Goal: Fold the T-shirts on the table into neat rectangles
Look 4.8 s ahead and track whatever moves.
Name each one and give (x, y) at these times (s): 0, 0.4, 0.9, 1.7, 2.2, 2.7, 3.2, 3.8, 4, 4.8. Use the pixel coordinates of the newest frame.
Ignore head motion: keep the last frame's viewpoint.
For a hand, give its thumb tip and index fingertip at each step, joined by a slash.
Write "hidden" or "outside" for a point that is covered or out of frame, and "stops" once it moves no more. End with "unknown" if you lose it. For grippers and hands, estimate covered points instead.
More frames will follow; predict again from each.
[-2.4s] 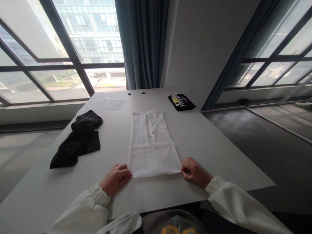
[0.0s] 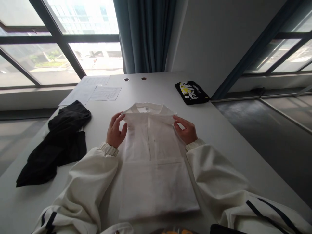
white T-shirt: (154, 159) (155, 169) (154, 169) (155, 169) (155, 169) stops
left hand: (126, 124)/(125, 116) (123, 138)/(122, 138) (125, 149)/(127, 147) (127, 154)/(126, 154) (133, 138)/(133, 137) (147, 145)/(147, 133) (136, 137)/(134, 127) (119, 160)/(121, 151) (119, 183)/(124, 176) (118, 204)/(131, 195)
right hand: (175, 123)/(172, 117) (177, 134)/(178, 128) (176, 145)/(172, 143) (179, 149)/(177, 149) (176, 134)/(173, 135) (164, 138)/(165, 127) (164, 136)/(168, 125) (183, 156)/(179, 145) (190, 171)/(183, 169) (196, 194)/(185, 195)

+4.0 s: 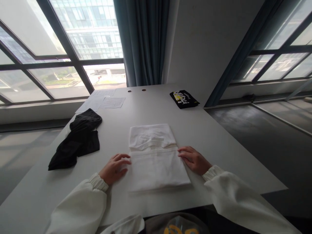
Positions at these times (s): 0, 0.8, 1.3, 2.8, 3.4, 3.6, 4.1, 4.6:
white T-shirt: (155, 157) (154, 156) (154, 156) (155, 147) (154, 148) (153, 148) (153, 151) (155, 149)
left hand: (126, 170)/(129, 165) (126, 185)/(136, 178) (129, 183)/(136, 178) (148, 139)/(150, 133) (146, 138)/(147, 134) (140, 136)/(141, 135) (136, 137)/(137, 139) (150, 142)/(149, 136)
right hand: (183, 157)/(177, 157) (188, 175)/(179, 175) (186, 176)/(182, 175) (162, 136)/(161, 130) (160, 137)/(160, 133) (165, 135)/(165, 133) (167, 134)/(166, 133) (160, 140)/(157, 134)

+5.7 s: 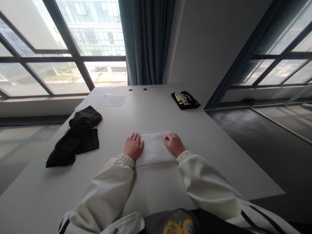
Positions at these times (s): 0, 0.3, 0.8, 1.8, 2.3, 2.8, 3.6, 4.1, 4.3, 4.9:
left hand: (142, 142)/(140, 135) (142, 142)/(140, 134) (156, 151)/(156, 141) (131, 137)/(131, 138) (131, 138)/(129, 139) (131, 136)/(132, 137) (130, 134)/(131, 135) (144, 144)/(147, 137) (150, 153)/(153, 144) (146, 147)/(148, 140)
right hand: (165, 139)/(164, 138) (165, 139)/(166, 130) (163, 142)/(159, 135) (169, 135)/(169, 132) (171, 136)/(170, 134) (171, 135)/(170, 134) (171, 133)/(171, 133) (171, 135)/(167, 133) (166, 141)/(160, 136) (168, 138)/(167, 133)

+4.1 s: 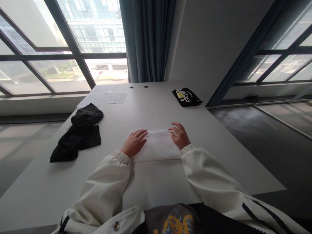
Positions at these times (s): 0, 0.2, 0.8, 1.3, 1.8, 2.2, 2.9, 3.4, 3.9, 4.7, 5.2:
white T-shirt: (156, 146) (156, 146) (156, 146) (156, 145) (156, 146) (155, 146) (155, 146) (153, 145) (155, 138) (166, 74) (178, 84)
left hand: (145, 140)/(148, 134) (151, 149)/(154, 140) (147, 144)/(149, 137) (146, 142)/(145, 133) (143, 139)/(140, 132) (142, 139)/(141, 132) (139, 138)/(138, 132) (131, 133)/(131, 133) (130, 133)/(128, 132) (131, 137)/(130, 133) (131, 137)/(131, 135)
right hand: (172, 132)/(168, 130) (167, 138)/(161, 133) (169, 134)/(168, 130) (167, 136)/(165, 131) (170, 133)/(168, 129) (173, 142)/(169, 135) (171, 144)/(167, 137) (171, 143)/(168, 133) (171, 136)/(164, 120) (178, 72)/(179, 57) unknown

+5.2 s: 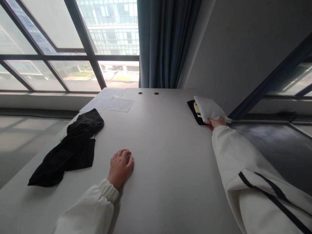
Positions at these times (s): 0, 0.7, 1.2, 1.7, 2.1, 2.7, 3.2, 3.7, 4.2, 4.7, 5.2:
white T-shirt: (197, 97) (211, 111) stops
plain black T-shirt: (71, 147) (71, 147) (71, 147) (75, 142) (74, 141) (121, 138) (131, 137) (143, 143) (143, 150) (139, 153) (137, 161)
left hand: (130, 158)/(131, 154) (137, 158)/(138, 153) (133, 152)/(134, 147) (76, 146)/(68, 141) (72, 143)/(70, 142) (137, 150)/(139, 144) (134, 154)/(131, 141) (139, 171)/(144, 152) (133, 157)/(136, 158) (134, 153)/(134, 155) (135, 155)/(137, 154)

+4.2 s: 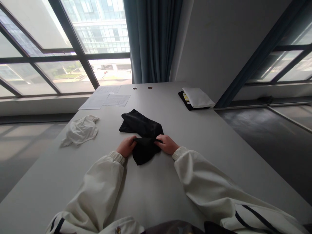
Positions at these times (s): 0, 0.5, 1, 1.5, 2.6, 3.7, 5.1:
plain black T-shirt: (143, 133) (141, 135) (140, 140) (143, 135) stops
left hand: (136, 142)/(138, 142) (136, 136)/(136, 139) (137, 138)/(138, 138) (146, 147)/(146, 132) (147, 152)/(148, 133) (146, 147)/(143, 129) (146, 150)/(153, 135)
right hand: (154, 142)/(157, 145) (157, 138)/(157, 138) (147, 155)/(145, 146) (154, 141)/(154, 142) (153, 142)/(153, 141) (157, 139)/(164, 145) (160, 136)/(164, 140)

